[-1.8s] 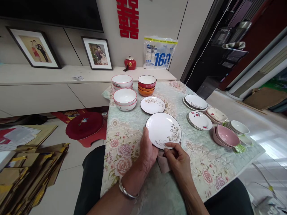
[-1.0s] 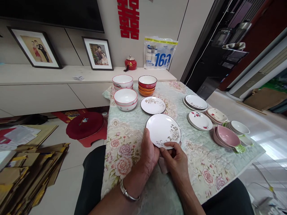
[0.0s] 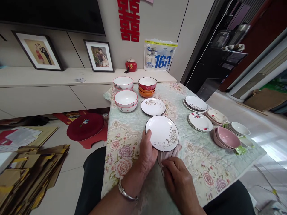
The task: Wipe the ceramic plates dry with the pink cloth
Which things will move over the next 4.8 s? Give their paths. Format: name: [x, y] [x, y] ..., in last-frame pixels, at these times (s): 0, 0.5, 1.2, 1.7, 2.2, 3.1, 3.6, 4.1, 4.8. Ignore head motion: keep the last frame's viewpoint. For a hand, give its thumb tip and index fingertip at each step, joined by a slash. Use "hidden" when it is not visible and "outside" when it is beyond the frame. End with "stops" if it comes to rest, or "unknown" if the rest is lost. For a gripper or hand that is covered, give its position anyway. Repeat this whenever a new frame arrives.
white floral plate with dark rim: [162, 133] [168, 137] [168, 138] [168, 138] [169, 137] [167, 137] [167, 136] [168, 139] [164, 133]
pink cloth: [167, 156] [185, 169] [163, 146] [161, 143] [162, 151] [162, 144] [166, 156] [176, 142] [172, 145]
left hand: [151, 130]/[151, 125] [158, 131]/[159, 126] [153, 129]/[160, 127] [153, 129]/[160, 128] [154, 129]/[162, 129] [153, 129]/[160, 127] [157, 131]/[162, 128] [162, 135]/[159, 128] [160, 134]/[154, 124]
right hand: [166, 169]/[162, 165] [195, 156]/[196, 153] [162, 128]/[158, 125] [162, 128]/[158, 122] [159, 134]/[155, 129] [165, 130]/[161, 126] [167, 150]/[164, 149] [178, 126]/[177, 122] [178, 129]/[175, 130]

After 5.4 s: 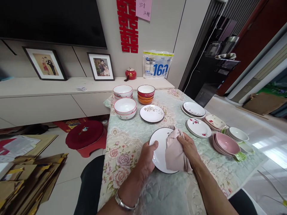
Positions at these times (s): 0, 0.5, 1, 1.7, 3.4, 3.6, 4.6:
white floral plate with dark rim: [166, 150] [164, 143] [166, 149] [171, 142] [176, 140] [170, 141] [165, 146]
pink cloth: [176, 152] [173, 152] [176, 152] [179, 147] hidden hidden [162, 139]
left hand: [160, 141]/[160, 139] [159, 140]/[160, 135] [160, 140]/[159, 138] [157, 141]/[157, 128] [175, 152]/[175, 149] [168, 145]/[167, 141] [154, 139]/[160, 137]
right hand: [177, 134]/[173, 131] [177, 135]/[173, 135] [176, 135]/[173, 131] [181, 135]/[180, 134] unknown

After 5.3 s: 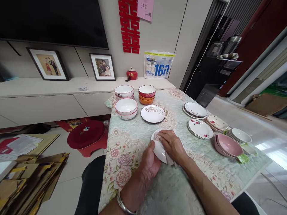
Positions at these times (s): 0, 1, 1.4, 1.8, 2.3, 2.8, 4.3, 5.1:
pink cloth: [159, 137] [154, 146] [167, 157] [153, 147] [172, 144] [173, 149] [176, 150] [165, 156]
left hand: [157, 140]/[160, 137] [151, 138]/[161, 138] [154, 137]/[166, 135] [152, 138]/[162, 136] [158, 141]/[160, 137] [159, 141]/[161, 137] [159, 142]/[160, 137] [157, 140]/[165, 139]
right hand: [162, 138]/[157, 135] [157, 153]/[150, 150] [173, 168]/[164, 165] [156, 146]/[150, 144] [168, 131]/[164, 130] [177, 159]/[174, 145] [175, 148]/[177, 135] [172, 174]/[160, 162]

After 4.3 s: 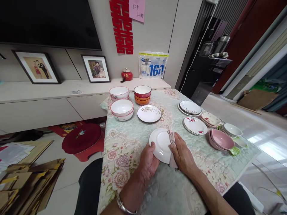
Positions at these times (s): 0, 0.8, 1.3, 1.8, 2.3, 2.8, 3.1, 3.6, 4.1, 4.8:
pink cloth: [172, 148] [162, 154] [180, 164] [171, 141] [167, 142] [163, 145] [166, 151] [164, 140] [159, 145] [161, 150]
left hand: [155, 141]/[157, 136] [153, 139]/[161, 137] [158, 142]/[158, 137] [159, 141]/[157, 136] [159, 141]/[159, 137] [158, 141]/[159, 136] [162, 146]/[161, 138] [164, 149]/[161, 138] [166, 151]/[163, 141] [165, 154]/[163, 142]
right hand: [171, 146]/[173, 133] [168, 171]/[157, 160] [184, 155]/[182, 156] [173, 131]/[169, 132] [167, 133]/[165, 133] [162, 135]/[160, 134] [166, 138]/[166, 140] [162, 127]/[162, 129] [154, 134]/[152, 136] [156, 142]/[152, 144]

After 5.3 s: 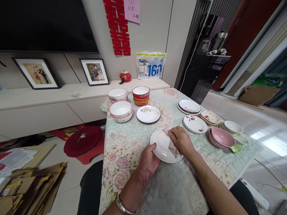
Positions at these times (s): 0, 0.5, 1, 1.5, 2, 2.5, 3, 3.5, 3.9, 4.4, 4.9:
white floral plate with dark rim: [166, 146] [166, 145] [166, 147] [165, 145] [163, 140] [166, 137] [168, 139] [166, 137] [164, 142] [166, 139] [168, 148]
pink cloth: [172, 145] [163, 152] [175, 151] [162, 150] [175, 140] [187, 141] [188, 149] [186, 150] [184, 151] [184, 152] [191, 155]
left hand: [158, 143]/[159, 137] [158, 141]/[159, 137] [157, 142]/[159, 138] [160, 142]/[160, 137] [161, 143]/[155, 134] [162, 151]/[171, 144] [158, 147]/[166, 143] [165, 149]/[158, 132] [157, 144]/[154, 133] [162, 144]/[155, 135] [159, 149]/[157, 136]
right hand: [170, 133]/[170, 135] [161, 141]/[162, 145] [175, 136]/[175, 138] [161, 140]/[160, 142] [174, 126]/[173, 127] [183, 122]/[173, 126] [174, 131]/[173, 127] unknown

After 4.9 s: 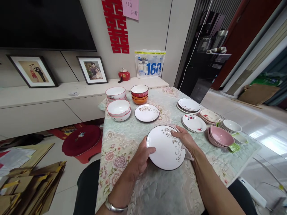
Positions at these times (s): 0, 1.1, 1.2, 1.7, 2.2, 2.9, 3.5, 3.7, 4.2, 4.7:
white floral plate with dark rim: [166, 148] [163, 139] [163, 139] [164, 138] [163, 139] [162, 138] [162, 140] [161, 140] [162, 141] [163, 143]
pink cloth: [189, 155] [181, 152] [182, 152] [181, 150] [181, 142] [181, 132] [168, 131] [165, 134] [150, 128] [158, 128]
right hand: [170, 132]/[169, 128] [172, 127]/[170, 124] stops

